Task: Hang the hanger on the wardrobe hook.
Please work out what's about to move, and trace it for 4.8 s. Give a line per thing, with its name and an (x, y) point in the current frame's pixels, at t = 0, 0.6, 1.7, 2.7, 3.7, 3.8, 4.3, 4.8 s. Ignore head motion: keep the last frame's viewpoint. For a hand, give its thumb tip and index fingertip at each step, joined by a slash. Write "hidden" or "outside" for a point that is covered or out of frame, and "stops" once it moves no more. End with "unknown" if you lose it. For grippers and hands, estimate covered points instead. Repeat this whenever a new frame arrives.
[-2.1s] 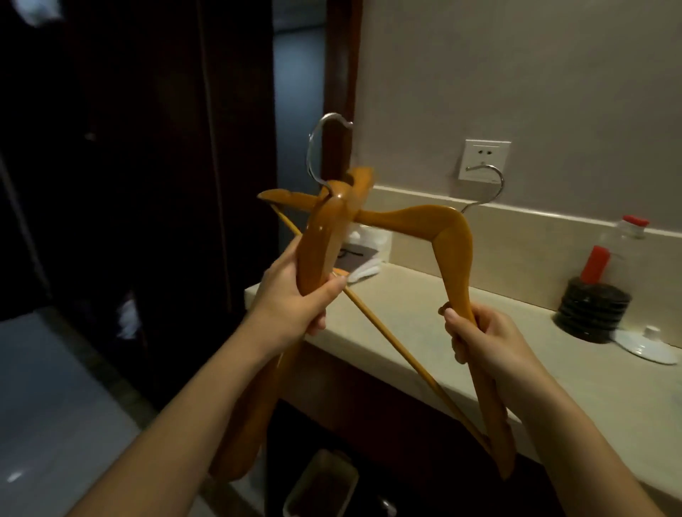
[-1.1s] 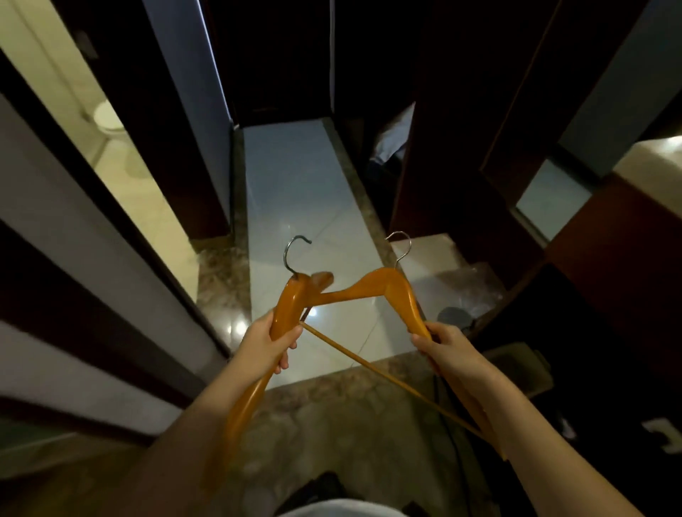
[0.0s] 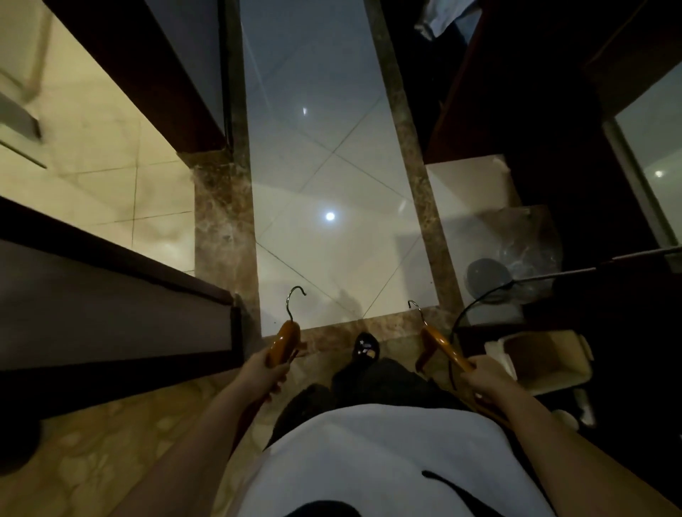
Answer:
thick wooden hanger: (285, 341) (259, 263) (298, 33) outside outside outside outside outside
slim wooden hanger: (435, 339) (381, 210) (408, 44) outside outside outside outside outside
left hand: (289, 364)/(286, 356) (261, 284)/(254, 279) (292, 37)/(289, 42) outside outside outside outside outside
right hand: (459, 374)/(455, 375) (408, 227)/(403, 230) (425, 43)/(428, 55) outside outside outside outside outside

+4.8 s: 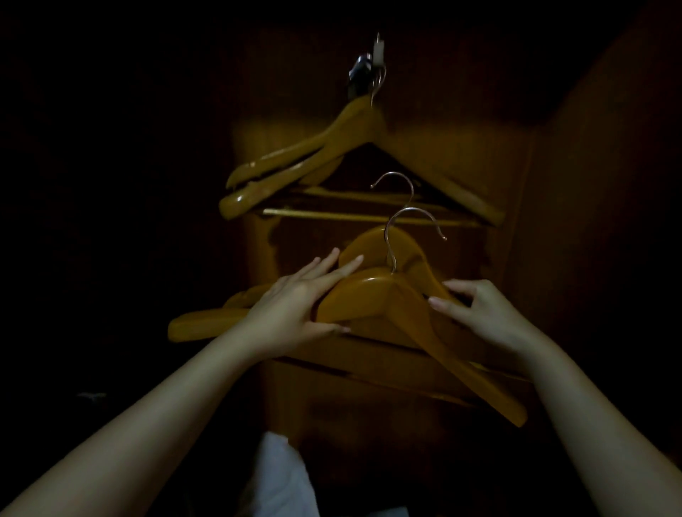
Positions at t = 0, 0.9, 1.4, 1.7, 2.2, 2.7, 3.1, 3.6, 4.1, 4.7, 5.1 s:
thick wooden hanger: (378, 295) (393, 116) (377, 144) (378, 142) (352, 227) (334, 472) outside outside outside (419, 453) (451, 305)
slim wooden hanger: (386, 245) (388, 91) (374, 108) (376, 107) (372, 114) stops
left hand: (353, 333)/(365, 252) (366, 136)/(365, 89) (353, 161)/(350, 116) (353, 163)/(347, 116) (323, 251)/(310, 195) outside outside outside outside (386, 466)/(380, 399) (415, 336)/(404, 278)
right hand: (429, 300)/(419, 294) (426, 134)/(419, 97) (408, 151)/(404, 111) (412, 144)/(416, 107) (363, 266)/(381, 201) (352, 514)/(363, 435) outside outside outside/(403, 474) (458, 488)/(419, 455) (484, 329)/(464, 277)

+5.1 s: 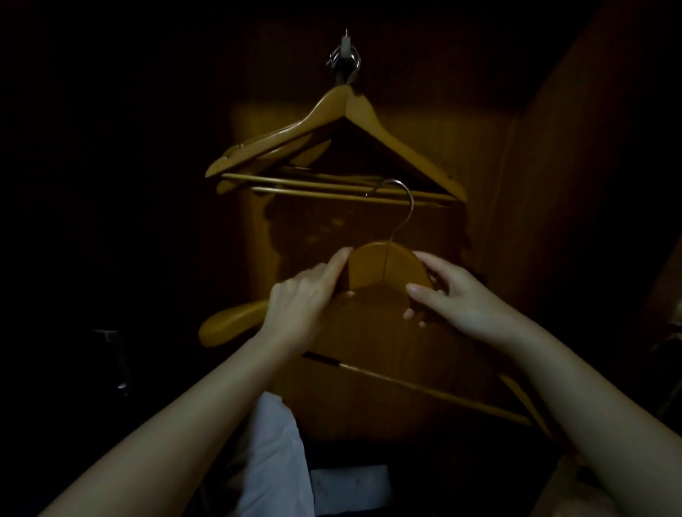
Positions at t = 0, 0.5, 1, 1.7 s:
thick wooden hanger: (384, 267) (391, 106) (349, 94) (348, 106)
left hand: (354, 290)/(348, 244) (353, 135)/(355, 79) (321, 109)/(319, 65) (323, 148)/(306, 103)
right hand: (405, 285)/(397, 244) (405, 142)/(418, 72) (364, 121)/(367, 65) (361, 147)/(368, 93)

